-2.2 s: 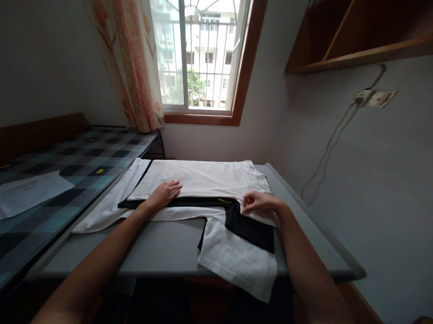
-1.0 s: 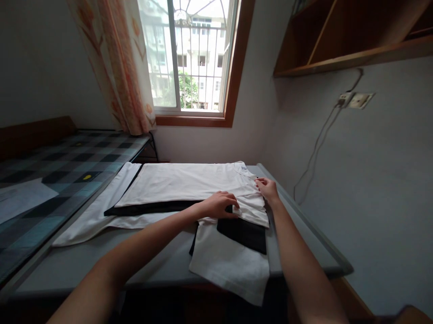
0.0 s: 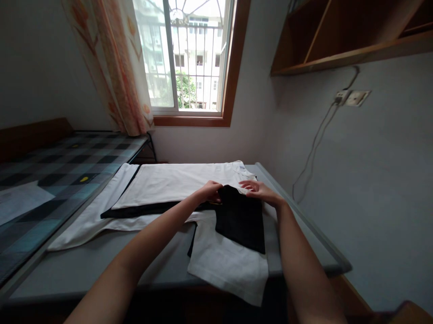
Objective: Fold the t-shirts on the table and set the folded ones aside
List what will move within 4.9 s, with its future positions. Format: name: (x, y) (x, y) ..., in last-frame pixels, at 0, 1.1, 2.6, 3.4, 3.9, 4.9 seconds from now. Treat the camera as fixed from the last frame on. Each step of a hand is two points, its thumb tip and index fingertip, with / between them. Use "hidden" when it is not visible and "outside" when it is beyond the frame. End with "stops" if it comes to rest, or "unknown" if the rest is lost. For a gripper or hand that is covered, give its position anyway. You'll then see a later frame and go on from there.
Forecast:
left hand: (225, 190)/(223, 192) (235, 198)/(233, 200) (224, 194)/(229, 186) (223, 190)/(223, 184) (226, 195)/(225, 197) (228, 195)/(228, 188)
right hand: (244, 193)/(239, 186) (241, 185)/(244, 187) (248, 186)/(243, 187) (253, 185)/(249, 183) (252, 184)/(255, 186) (240, 178)/(235, 182)

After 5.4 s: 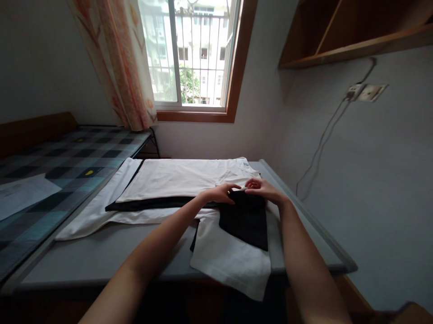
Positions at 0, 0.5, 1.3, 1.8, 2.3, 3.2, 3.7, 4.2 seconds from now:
left hand: (233, 203)/(243, 190) (229, 182)/(231, 183) (228, 184)/(228, 183) (236, 193)/(237, 193) (170, 198)/(173, 195) (136, 196)/(144, 193) (128, 185)/(127, 185) (120, 176)/(121, 181)
right hand: (245, 191)/(245, 187) (247, 192)/(247, 189) (243, 188)/(243, 189) (247, 176)/(247, 182) (247, 191)/(241, 188) (252, 183)/(248, 181) (252, 183)/(251, 182) (255, 176)/(253, 176)

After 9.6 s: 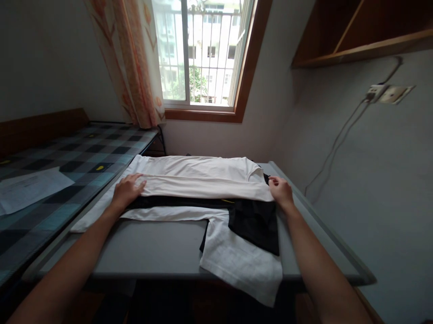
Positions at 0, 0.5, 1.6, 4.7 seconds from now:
left hand: (145, 183)/(143, 177) (158, 189)/(158, 187) unknown

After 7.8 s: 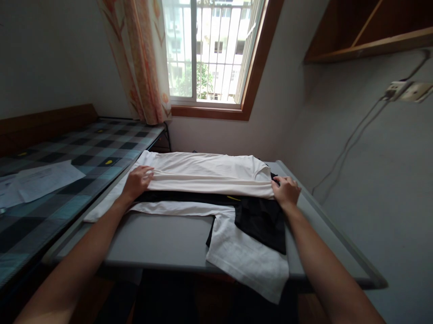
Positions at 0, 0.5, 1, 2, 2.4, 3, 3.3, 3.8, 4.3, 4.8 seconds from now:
left hand: (153, 174)/(154, 169) (165, 184)/(164, 173) (167, 186)/(170, 178) (171, 178)/(173, 174) (194, 175)/(192, 176) (203, 173)/(201, 174) (193, 178)/(192, 176) (178, 184)/(178, 175) (180, 192)/(184, 186) (179, 188)/(182, 188)
right hand: (271, 181)/(271, 180) (247, 189)/(246, 182) (248, 189)/(244, 183) (269, 184)/(270, 184) (271, 184)/(271, 185) (271, 183)/(272, 183) (254, 183)/(250, 179) (248, 191)/(246, 183) (256, 199)/(250, 187) (258, 195)/(247, 182)

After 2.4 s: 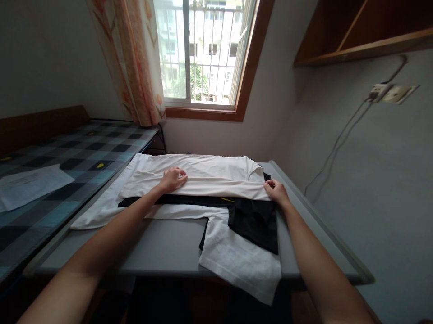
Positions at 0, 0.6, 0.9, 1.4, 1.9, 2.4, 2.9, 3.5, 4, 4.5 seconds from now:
cream white t-shirt: (200, 177) (201, 177) (201, 177) (202, 176) (202, 177) (203, 177) (201, 176) (201, 176) (200, 189) (202, 189)
left hand: (187, 177)/(186, 178) (196, 175)/(195, 176) (186, 181)/(186, 178) (171, 186)/(172, 178) (173, 195)/(177, 189) (172, 191)/(176, 190) (139, 192)/(144, 193) (112, 185)/(121, 188) (113, 207)/(112, 209) (173, 189)/(176, 184)
right hand: (264, 184)/(264, 185) (264, 183)/(265, 183) (247, 183)/(243, 179) (241, 192)/(239, 183) (249, 199)/(244, 187) (251, 196)/(240, 183) (261, 191)/(256, 190) (284, 187)/(274, 186) (278, 216)/(269, 216) (245, 181)/(241, 178)

